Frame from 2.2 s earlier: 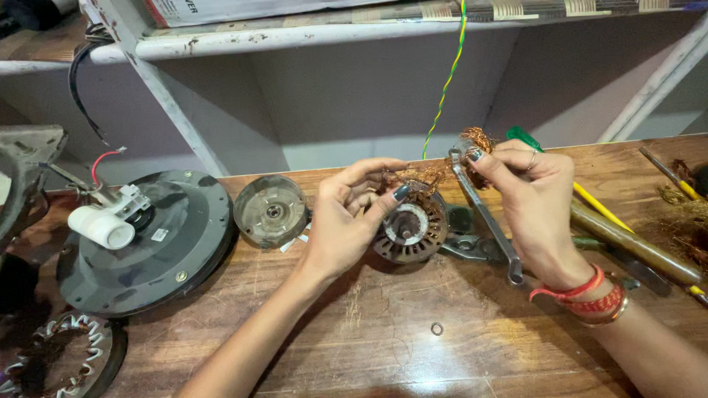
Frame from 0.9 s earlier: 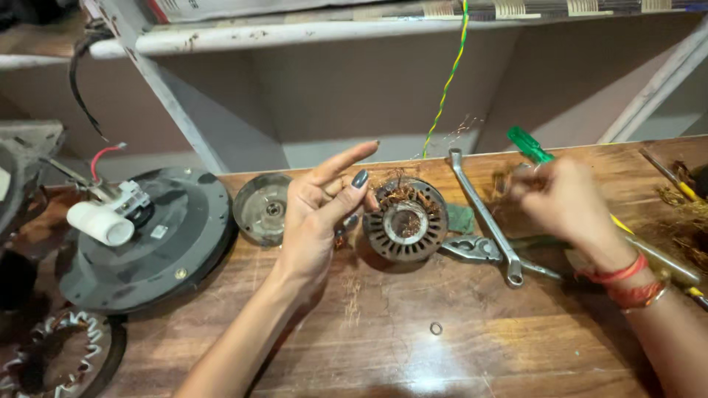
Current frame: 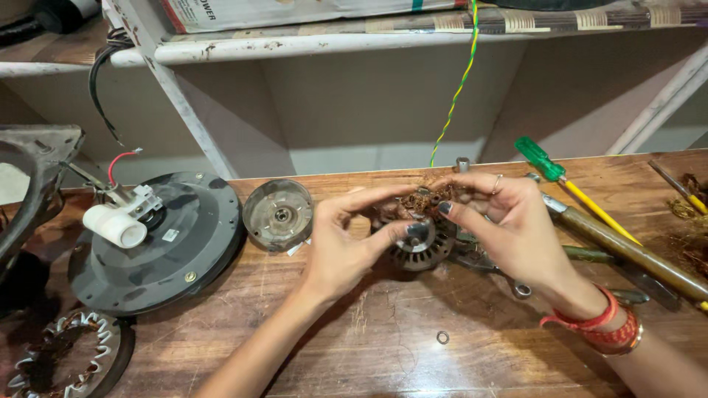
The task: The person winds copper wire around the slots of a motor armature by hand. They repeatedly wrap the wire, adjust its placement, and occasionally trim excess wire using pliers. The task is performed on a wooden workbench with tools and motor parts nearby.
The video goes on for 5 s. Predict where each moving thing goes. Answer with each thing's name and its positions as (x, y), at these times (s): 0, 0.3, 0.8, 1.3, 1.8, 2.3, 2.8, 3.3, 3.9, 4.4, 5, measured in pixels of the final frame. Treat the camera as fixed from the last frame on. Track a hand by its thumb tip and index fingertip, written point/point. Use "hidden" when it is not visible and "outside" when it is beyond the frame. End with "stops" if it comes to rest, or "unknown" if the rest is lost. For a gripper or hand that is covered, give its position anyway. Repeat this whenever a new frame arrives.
tangled copper wire bundle: (426, 199) (415, 197) (454, 204) (432, 213) (426, 219) (427, 205) (410, 213) (435, 213) (437, 202) (419, 202) (425, 206)
left hand: (412, 228)/(410, 187) (371, 187)/(373, 176) (381, 207)/(356, 153) (415, 236)/(429, 200) (420, 231)/(413, 212) (394, 211)/(390, 208) (392, 218)/(393, 216) (400, 234)/(425, 201) (405, 237)/(409, 198) (376, 200)/(370, 235) (377, 223)/(394, 196)
right hand: (449, 211)/(436, 188) (456, 207)/(440, 190) (471, 201)/(461, 182) (436, 240)/(433, 221) (442, 230)/(441, 215) (463, 217)/(445, 190) (457, 224)/(438, 213) (448, 225)/(439, 213) (453, 216)/(446, 201) (461, 210)/(448, 202) (454, 214)/(446, 201)

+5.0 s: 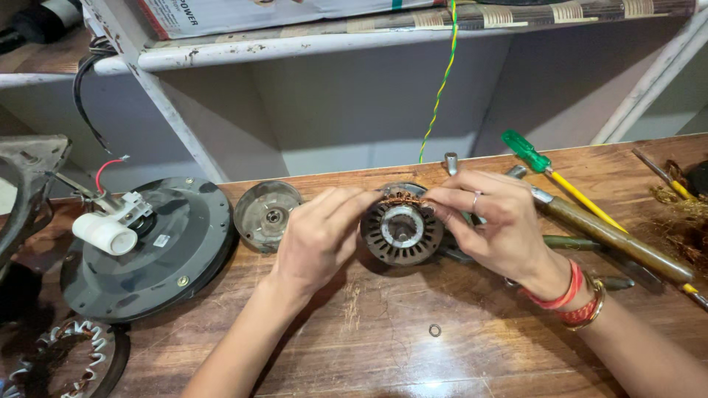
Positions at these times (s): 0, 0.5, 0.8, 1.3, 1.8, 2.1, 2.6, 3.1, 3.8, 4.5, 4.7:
tangled copper wire bundle: (407, 200) (416, 188) (411, 198) (406, 192) (410, 197) (408, 193) (415, 194) (410, 187) (405, 195) (411, 191) (416, 191)
left hand: (361, 218)/(376, 192) (369, 211)/(363, 174) (355, 202)/(363, 182) (355, 187)/(360, 210) (361, 206)/(361, 203) (356, 193)/(362, 222) (364, 209)/(368, 184) (366, 188)/(369, 185) (356, 195)/(358, 211) (360, 215)/(370, 187) (357, 219)/(373, 178)
right hand: (437, 207)/(428, 195) (438, 201)/(437, 190) (439, 210)/(428, 207) (447, 197)/(437, 185) (442, 203)/(432, 189) (444, 200)/(435, 187) (442, 200)/(433, 192) (442, 191)/(434, 177) (439, 196)/(431, 184) (442, 194)/(438, 178) (441, 198)/(438, 185)

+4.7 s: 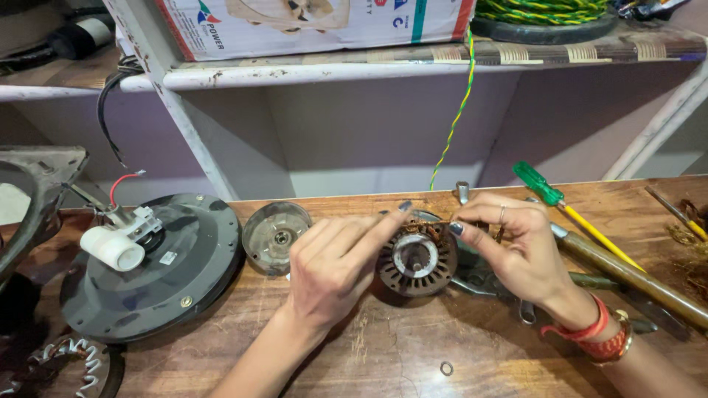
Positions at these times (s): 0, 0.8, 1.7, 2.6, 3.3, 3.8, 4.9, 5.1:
left hand: (377, 249)/(397, 211) (391, 246)/(390, 215) (375, 221)/(380, 207) (384, 240)/(381, 220) (357, 240)/(367, 222) (372, 243)/(385, 222) (385, 242)/(386, 223) (375, 235)/(381, 220)
right hand: (459, 232)/(455, 218) (459, 230)/(456, 214) (456, 231)/(453, 217) (452, 232)/(447, 216) (460, 231)/(452, 217) (458, 232)/(453, 220) (456, 234)/(451, 220) (461, 246)/(448, 225)

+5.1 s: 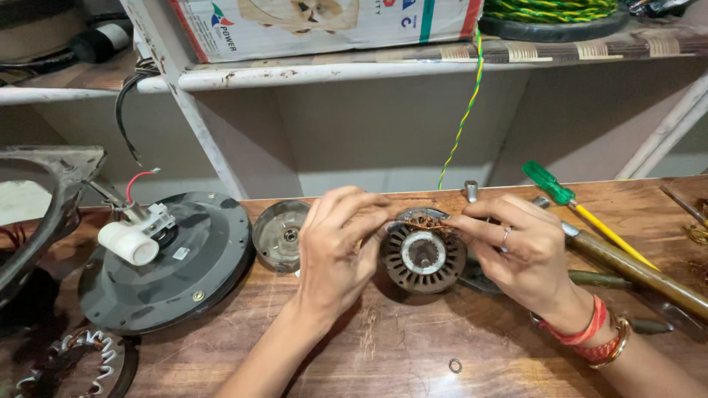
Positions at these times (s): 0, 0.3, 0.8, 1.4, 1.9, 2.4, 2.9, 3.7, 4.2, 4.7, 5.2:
tangled copper wire bundle: (431, 223) (429, 225) (431, 231) (426, 232) (447, 212) (451, 228) (435, 237) (427, 241) (441, 217) (424, 228) (478, 221)
left hand: (381, 229)/(388, 214) (386, 221)/(385, 216) (403, 240)/(403, 225) (392, 232)/(398, 226) (387, 231)/(391, 206) (408, 258)/(410, 206) (415, 253)/(412, 206) (412, 250)/(412, 205) (384, 226)/(395, 209) (392, 239)/(399, 219) (429, 280)/(421, 209)
right hand: (467, 240)/(454, 218) (461, 235)/(453, 218) (460, 234)/(452, 219) (457, 247)/(444, 228) (476, 216)/(469, 205) (477, 232)/(467, 224) (462, 245)/(452, 237) (457, 245)/(441, 237) (469, 223)/(458, 200) (447, 249)/(441, 219) (479, 223)/(473, 209)

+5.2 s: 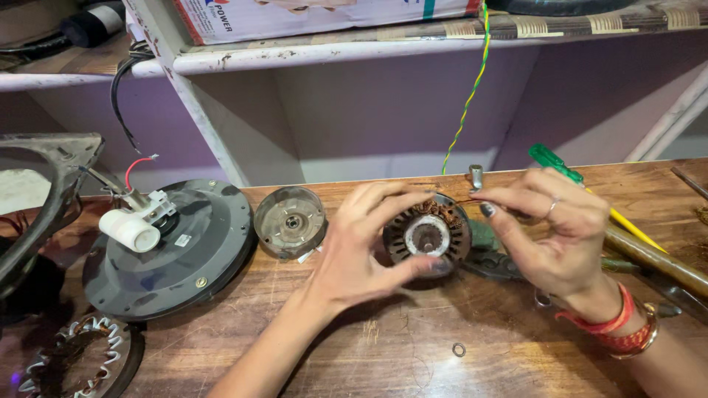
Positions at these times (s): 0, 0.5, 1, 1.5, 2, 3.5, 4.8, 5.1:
tangled copper wire bundle: (487, 206) (522, 206) (526, 209) stops
left hand: (434, 267)/(427, 193) (444, 276)/(411, 189) (428, 287)/(414, 184) stops
right hand: (488, 208)/(482, 192) (497, 195)/(494, 178) (466, 222)/(455, 207) (449, 233)/(444, 214) (439, 241)/(436, 221) (430, 248)/(411, 229) (422, 240)/(408, 226) (428, 239)/(417, 209)

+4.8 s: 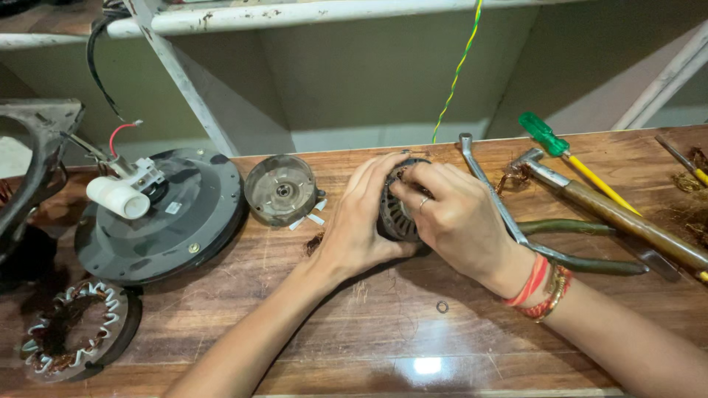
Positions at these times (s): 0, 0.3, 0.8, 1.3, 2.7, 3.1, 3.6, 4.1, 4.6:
right hand: (409, 203)/(395, 189) (415, 201)/(403, 172) (431, 198)/(411, 186) (419, 221)/(405, 204) (406, 218)/(392, 198) (409, 208)/(397, 185) (414, 209)/(395, 192) (396, 204)/(388, 189) (394, 201)/(390, 184)

